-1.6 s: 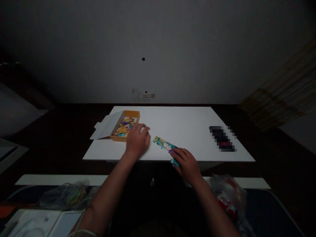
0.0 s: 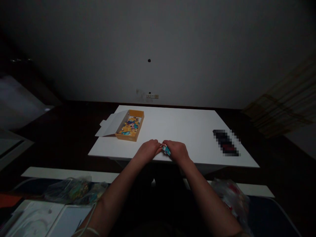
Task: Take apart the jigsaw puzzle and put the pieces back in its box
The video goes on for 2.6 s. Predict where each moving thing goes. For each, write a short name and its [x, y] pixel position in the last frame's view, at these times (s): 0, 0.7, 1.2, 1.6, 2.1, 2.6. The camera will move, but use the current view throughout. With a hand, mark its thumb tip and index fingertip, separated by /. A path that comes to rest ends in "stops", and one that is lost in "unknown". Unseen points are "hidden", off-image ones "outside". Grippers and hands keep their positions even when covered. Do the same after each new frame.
yellow puzzle box with hinged lid: [129, 126] [129, 126] [129, 126] [129, 126] [127, 127] [136, 124]
handful of colorful jigsaw pieces: [165, 150] [135, 123] [131, 123] hidden hidden hidden
left hand: [162, 148]/[161, 150] [128, 121]/[131, 118] [125, 121]/[124, 117] [114, 135]/[113, 130] [112, 132]/[109, 130] [129, 128]/[129, 125]
right hand: [165, 146]/[163, 145] [137, 111]/[136, 115] unknown

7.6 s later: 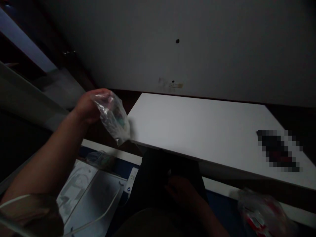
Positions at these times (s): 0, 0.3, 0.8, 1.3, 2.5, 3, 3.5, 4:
clear plastic puzzle bag: [114, 118] [164, 112] [162, 114] [162, 115] [184, 115] [184, 112] [185, 109] [197, 97]
pile of teal-backed jigsaw pieces: [118, 118] [166, 114] [165, 114] [164, 115] [186, 119] [183, 119] stops
left hand: [107, 95]/[110, 98] [152, 102]/[152, 99] unknown
right hand: [167, 188]/[167, 194] [165, 189]/[168, 191] [183, 158]/[181, 160] [175, 125]/[177, 120] [208, 100]/[209, 102] [203, 94]/[200, 93] [204, 88]/[198, 90] [220, 74]/[214, 77]

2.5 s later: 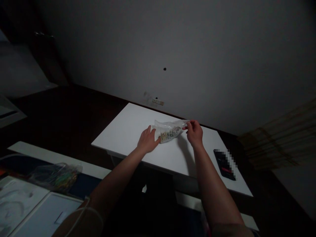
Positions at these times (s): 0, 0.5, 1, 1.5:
clear plastic puzzle bag: [169, 131] [170, 129] [172, 126] [183, 119]
left hand: [159, 138]/[155, 131] [162, 142]/[159, 132] [162, 145]/[160, 132] [162, 145]/[161, 132]
right hand: [187, 122]/[187, 123] [185, 117]/[182, 115] [186, 112]/[182, 113] [198, 106]/[194, 107]

